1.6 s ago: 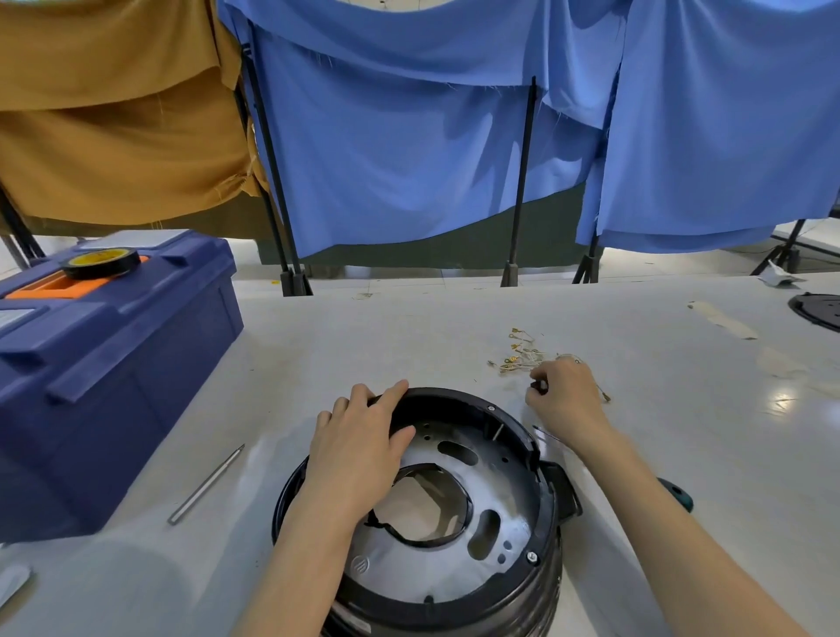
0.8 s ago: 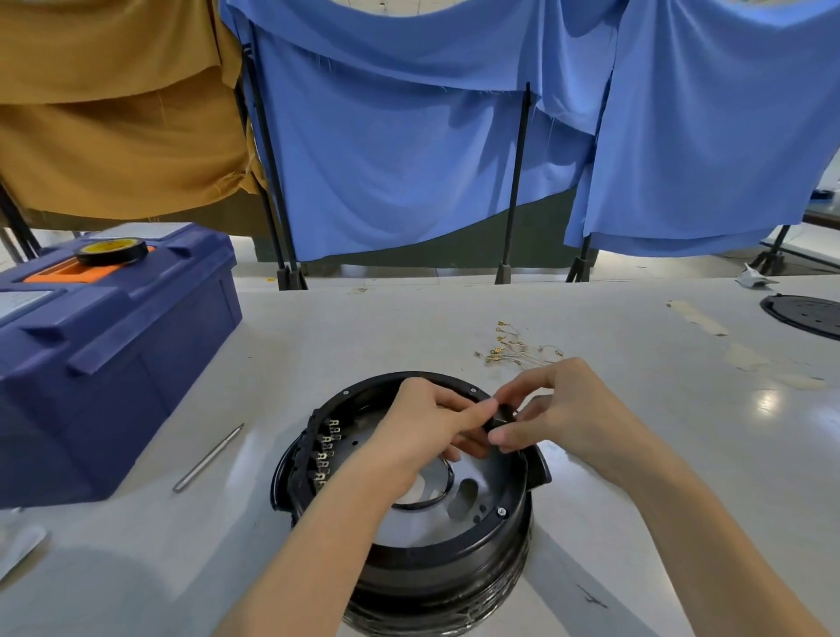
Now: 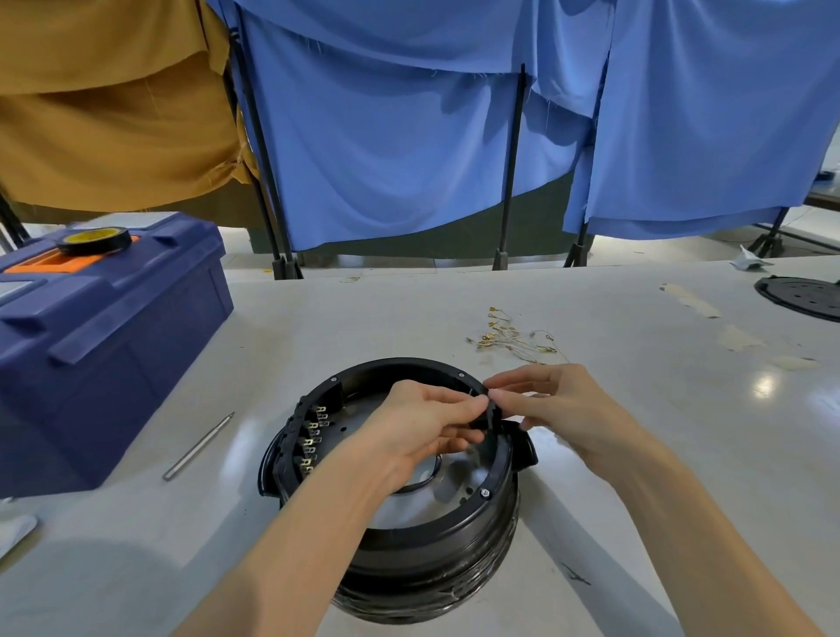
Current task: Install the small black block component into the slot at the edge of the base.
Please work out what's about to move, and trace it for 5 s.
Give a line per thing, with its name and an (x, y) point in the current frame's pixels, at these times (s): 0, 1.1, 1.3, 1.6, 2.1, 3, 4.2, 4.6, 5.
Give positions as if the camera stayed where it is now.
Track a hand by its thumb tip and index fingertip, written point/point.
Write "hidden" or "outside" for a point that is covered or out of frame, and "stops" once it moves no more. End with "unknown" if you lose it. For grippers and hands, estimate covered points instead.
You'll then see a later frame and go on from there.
small black block: (486, 415) (502, 429) (502, 431) (499, 430) (501, 423) (502, 429) (500, 421) (502, 423) (501, 430)
left hand: (489, 404)/(485, 408) (496, 420)/(491, 412) (495, 421)/(490, 414) (494, 419)/(487, 414) (497, 418)/(491, 413) (492, 425)/(485, 419) (488, 417)/(490, 415) stops
right hand: (491, 394)/(486, 387) (500, 400)/(489, 392) (496, 398)/(487, 392) (496, 399)/(484, 393) (498, 396)/(482, 392) (494, 399)/(481, 394) (507, 398)/(485, 391) (496, 405)/(482, 393) (498, 425)/(482, 393)

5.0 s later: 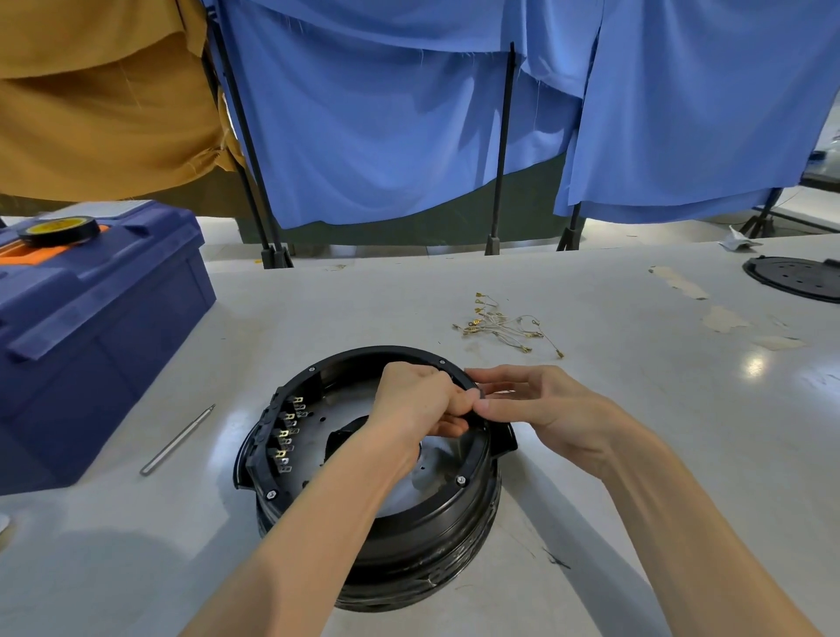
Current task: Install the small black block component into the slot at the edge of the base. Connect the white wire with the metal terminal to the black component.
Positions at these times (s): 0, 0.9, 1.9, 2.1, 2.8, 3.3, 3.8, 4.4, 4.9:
round black appliance base: (374, 473) (374, 473) (413, 473) (443, 471) (451, 466) (453, 452) (448, 459) stops
small black block: (471, 416) (466, 417) (534, 410) stops
long white wire with metal terminals: (512, 327) (512, 327) (512, 327) (512, 327) (512, 327) (517, 311) (482, 282) (427, 349) (424, 372)
short white wire with metal terminals: hidden hidden hidden hidden hidden hidden hidden (505, 339) (526, 328)
left hand: (468, 403)/(467, 402) (459, 404)/(453, 407) (345, 364)/(357, 383) (369, 360)/(382, 374) (375, 356)/(383, 366) (375, 354)/(386, 365) (390, 310)/(397, 322) (413, 330)/(415, 316) (414, 360)/(427, 342)
right hand: (477, 411)/(463, 379) (475, 412)/(462, 381) (506, 410)/(498, 387) (555, 359)/(552, 352) (558, 346)/(554, 347) (555, 311)/(541, 313) (543, 270)/(512, 277) (443, 343)/(466, 318) (505, 301)/(505, 322)

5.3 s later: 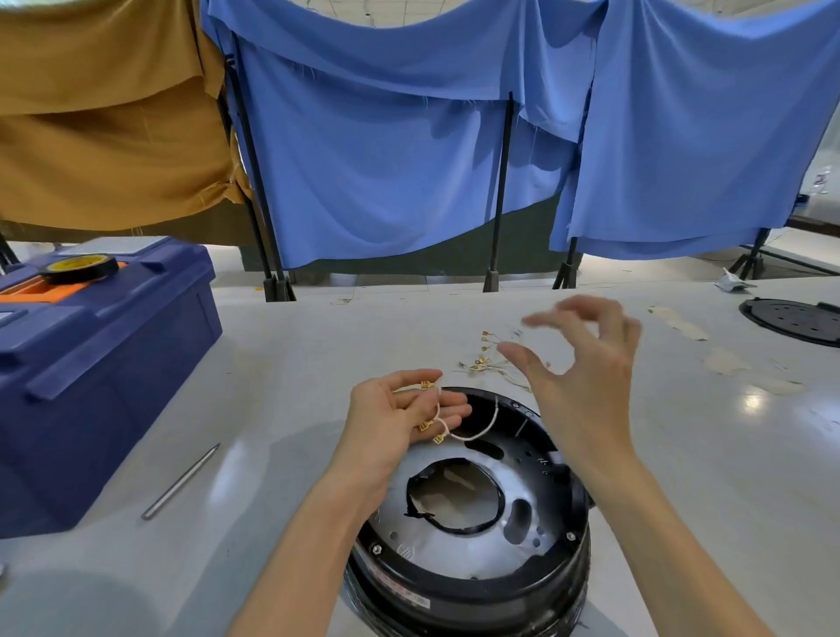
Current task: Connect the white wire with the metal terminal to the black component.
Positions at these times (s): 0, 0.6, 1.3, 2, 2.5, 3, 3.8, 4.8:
round black appliance base: (467, 512) (467, 512) (467, 512) (458, 524) (456, 524) (458, 525) stops
long white wire with metal terminals: (453, 423) (442, 409) (451, 414) (407, 471) (409, 480) stops
short white wire with metal terminals: (520, 339) (537, 376) stops
left hand: (437, 391)/(444, 376) (443, 391)/(456, 377) (409, 373)/(420, 351) (368, 427)/(377, 421) (364, 424)/(366, 433) (360, 423)/(358, 456) (374, 422)/(353, 452) (374, 432)/(360, 471)
right hand: (498, 344)/(516, 323) (450, 391)/(448, 407) (439, 407)/(438, 415) (397, 464)/(400, 462) (400, 468)/(401, 466) (395, 469)/(396, 467) (386, 481)/(394, 485) (384, 479)/(390, 484)

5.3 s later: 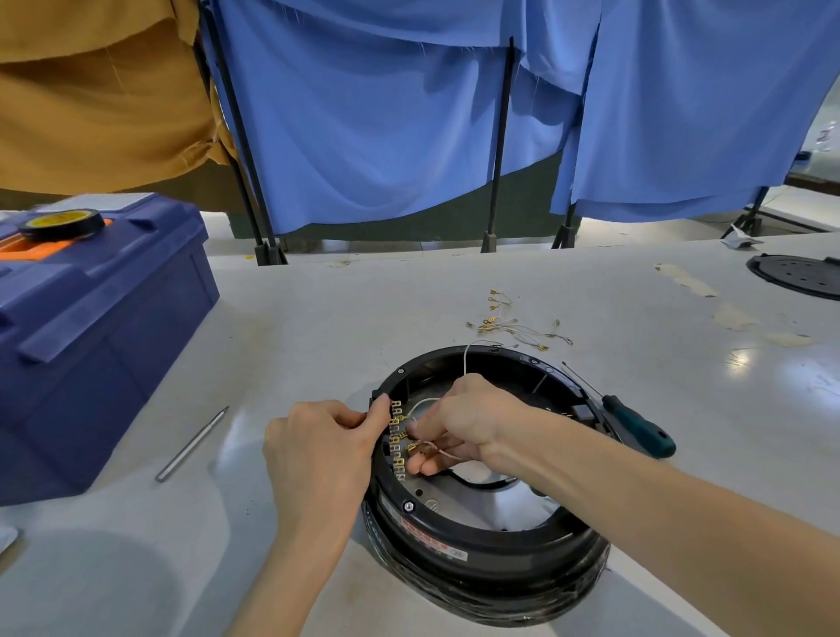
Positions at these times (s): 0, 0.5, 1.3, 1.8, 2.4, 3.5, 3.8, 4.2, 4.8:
long white wire with metal terminals: (430, 443) (430, 443) (428, 448) (425, 452) (431, 462) stops
left hand: (389, 385)/(384, 420) (389, 388)/(378, 445) (387, 389)/(368, 456) (385, 387)/(366, 450) (403, 412)/(375, 446) (395, 411)/(374, 457) (396, 409)/(379, 462) (390, 413)/(373, 445) (393, 405)/(380, 439)
right hand: (414, 439)/(415, 434) (417, 437)/(414, 429) (422, 445)/(413, 440) (428, 440)/(413, 439) (406, 462)/(417, 474) (418, 467)/(415, 469) (418, 469)/(419, 477) (412, 472)/(413, 478) (429, 466)/(432, 462)

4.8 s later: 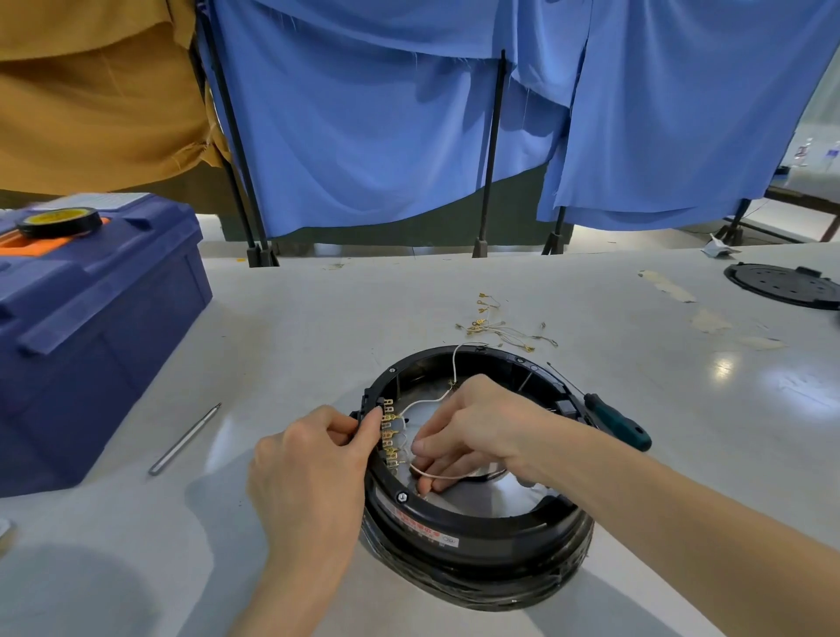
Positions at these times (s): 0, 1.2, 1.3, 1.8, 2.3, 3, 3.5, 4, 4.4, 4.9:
round black appliance base: (476, 473) (475, 473) (475, 475) (476, 474) (476, 473) (475, 473) (478, 473) (478, 466) (451, 461) (445, 458)
long white wire with metal terminals: (416, 457) (411, 455) (410, 456) (414, 462) (411, 429) (410, 425) (417, 406) (417, 406) (417, 406) (423, 344)
left hand: (383, 398)/(370, 431) (383, 431)/(354, 513) (385, 431)/(356, 514) (380, 435)/(365, 501) (374, 437)/(359, 495) (378, 441)/(363, 503) (378, 435)/(369, 484) (389, 382)/(376, 361) (400, 371)/(381, 359) (433, 348)/(437, 344)
right hand: (417, 458)/(420, 455) (422, 467)/(414, 448) (421, 468)/(413, 448) (426, 461)/(418, 475) (414, 459)/(418, 454) (423, 471)/(418, 476) (444, 423)/(447, 437) (532, 377)/(506, 353) (504, 377)/(483, 352) (490, 371)/(481, 346)

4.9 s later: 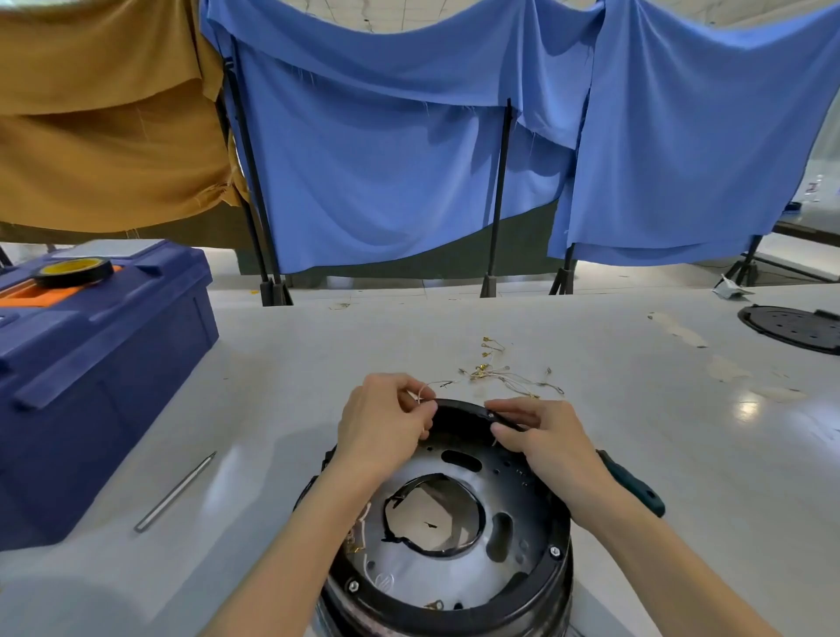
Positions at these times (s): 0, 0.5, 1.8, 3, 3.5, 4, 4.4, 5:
round black appliance base: (441, 521) (433, 527) (434, 534) (435, 537) (434, 537) (433, 536) (443, 522) (443, 503)
long white wire with metal terminals: (420, 398) (481, 408) (505, 462) (507, 471) (510, 472) (378, 483) (422, 502) (422, 502)
short white wire with metal terminals: (541, 382) (541, 382) (541, 382) (541, 382) (541, 382) (541, 382) (541, 382) (516, 377)
left hand: (430, 401)/(434, 397) (497, 438)/(496, 392) (507, 459)/(514, 465) (511, 466)/(514, 480) (515, 466)/(513, 483) (513, 470)/(509, 479) (470, 440)/(456, 403) (414, 412)/(413, 377)
right hand: (490, 425)/(481, 399) (494, 407)/(490, 406) (513, 419)/(501, 409) (512, 419)/(501, 410) (514, 420)/(500, 411) (514, 421)/(495, 411) (522, 412)/(510, 407) (537, 383)/(526, 394)

